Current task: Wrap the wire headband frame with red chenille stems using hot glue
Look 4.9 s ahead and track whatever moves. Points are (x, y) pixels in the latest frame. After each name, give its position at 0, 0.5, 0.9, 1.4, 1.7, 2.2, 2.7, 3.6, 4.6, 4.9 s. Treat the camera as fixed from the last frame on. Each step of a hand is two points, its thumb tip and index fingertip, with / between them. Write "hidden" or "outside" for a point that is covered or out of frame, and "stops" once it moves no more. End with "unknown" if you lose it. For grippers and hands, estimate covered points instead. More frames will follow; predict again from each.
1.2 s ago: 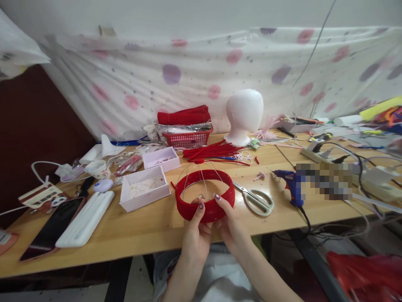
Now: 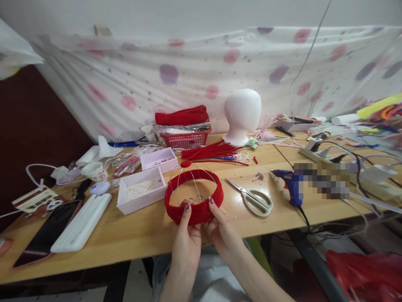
left hand: (190, 206)/(185, 198) (188, 207)/(181, 201) (194, 209)/(184, 203) (191, 208)/(183, 204) (190, 209)/(181, 204) (190, 208)/(183, 205) (188, 209)/(184, 205) (192, 211)/(186, 205) (176, 198)/(176, 191) (194, 208)/(191, 202)
right hand: (207, 200)/(203, 199) (226, 211)/(221, 197) (203, 207)/(207, 215) (229, 184)/(233, 197) (308, 185)/(310, 215) (228, 184)/(226, 182) (221, 192)/(227, 206) (224, 206)/(227, 220) (220, 189)/(215, 191) (215, 197)/(211, 197)

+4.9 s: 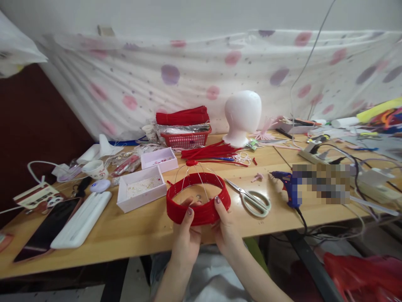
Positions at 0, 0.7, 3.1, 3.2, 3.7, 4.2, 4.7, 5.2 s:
red chenille-wrapped wire headband frame: (198, 198) (195, 198) (201, 186) (200, 187) (200, 191) (202, 191) stops
blue hot glue gun: (290, 184) (290, 184) (290, 184) (290, 184) (289, 181) (280, 220) (268, 221) (264, 220)
left hand: (192, 207)/(190, 201) (186, 205)/(182, 201) (207, 193)/(202, 190) (206, 192)/(197, 188) (205, 195)/(195, 183) (207, 198)/(199, 193) (207, 200)/(201, 195) (209, 202)/(203, 197)
right hand: (214, 197)/(210, 196) (217, 195)/(210, 194) (216, 203)/(215, 211) (234, 240)/(244, 245) (276, 182)/(282, 192) (257, 226)/(256, 224) (249, 226)/(251, 232) (246, 224)/(255, 235)

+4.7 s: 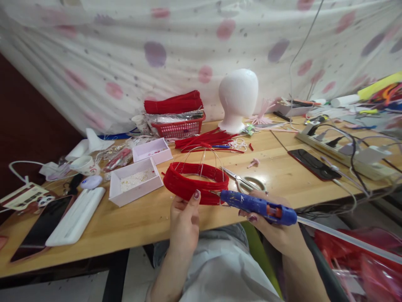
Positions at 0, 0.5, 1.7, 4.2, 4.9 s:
red chenille-wrapped wire headband frame: (196, 182) (197, 183) (195, 183) (189, 181) (177, 176)
blue hot glue gun: (261, 208) (256, 207) (257, 206) (290, 170) (290, 170)
left hand: (199, 189)/(194, 185) (201, 192)/(196, 187) (198, 191)/(190, 179) (194, 192)/(184, 184) (183, 183)/(177, 174)
right hand: (242, 213)/(245, 219) (239, 212)/(249, 220) (238, 208)/(248, 216) (272, 202)/(280, 210) (198, 172)/(195, 177)

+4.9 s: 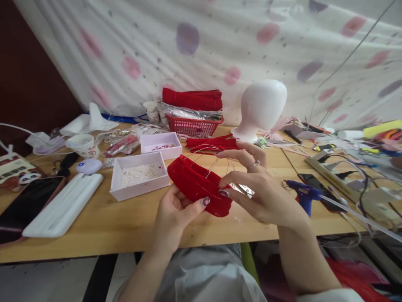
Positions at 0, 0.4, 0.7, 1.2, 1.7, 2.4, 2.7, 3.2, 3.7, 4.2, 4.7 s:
red chenille-wrapped wire headband frame: (200, 184) (202, 162) (210, 153) (224, 156) (221, 162) stops
left hand: (211, 195)/(198, 181) (209, 154)/(201, 145) (217, 157)/(211, 140) (230, 165)/(219, 149) (222, 175)/(211, 169) (223, 173)/(211, 168) (222, 173)/(211, 168) (223, 175)/(213, 165) (222, 174)/(211, 163) (222, 164)/(212, 162) (221, 161)/(210, 163)
right hand: (226, 184)/(221, 190) (216, 158)/(216, 163) (222, 155)/(222, 161) (236, 164)/(234, 169) (229, 170)/(226, 174) (228, 169)/(226, 173) (229, 171)/(227, 175) (229, 168)/(228, 172) (229, 167)/(227, 171) (230, 166)/(228, 168) (236, 158)/(231, 156)

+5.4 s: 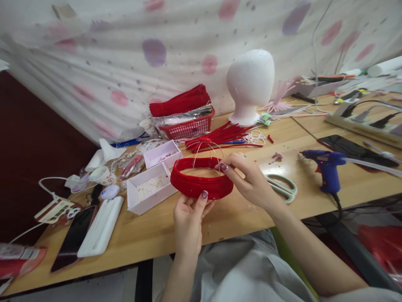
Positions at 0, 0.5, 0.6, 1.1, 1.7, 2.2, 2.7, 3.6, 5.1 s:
red chenille-wrapped wire headband frame: (202, 177) (207, 188) (206, 188) (204, 186) (203, 185) (203, 184) (207, 179) (215, 178) (213, 176)
left hand: (207, 190)/(199, 185) (211, 202)/(201, 194) (212, 202)/(201, 193) (207, 197)/(197, 188) (208, 195)/(201, 189) (210, 195)/(202, 188) (211, 185)/(211, 181) (221, 189)/(219, 186) (229, 191)/(225, 188)
right hand: (222, 167)/(220, 174) (216, 179)/(220, 187) (214, 180)/(218, 188) (213, 184)/(216, 188) (218, 186)/(213, 190) (218, 184)/(215, 189) (231, 177)/(218, 180) (226, 178)/(224, 184) (234, 186)/(238, 191)

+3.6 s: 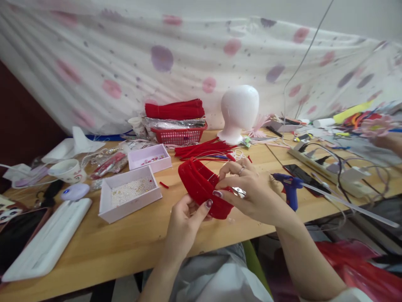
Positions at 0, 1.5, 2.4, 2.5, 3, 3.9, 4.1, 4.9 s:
left hand: (214, 198)/(210, 195) (221, 201)/(216, 198) (213, 196)/(212, 195) (212, 195)/(212, 196) (215, 200)/(211, 194) (210, 200)/(201, 194) (209, 202)/(202, 198) (225, 213)/(224, 212)
right hand: (218, 188)/(215, 193) (225, 197)/(228, 201) (225, 196)/(228, 203) (225, 197)/(228, 203) (226, 194)/(225, 198) (235, 185)/(234, 189) (245, 193)/(244, 207) (278, 196)/(283, 219)

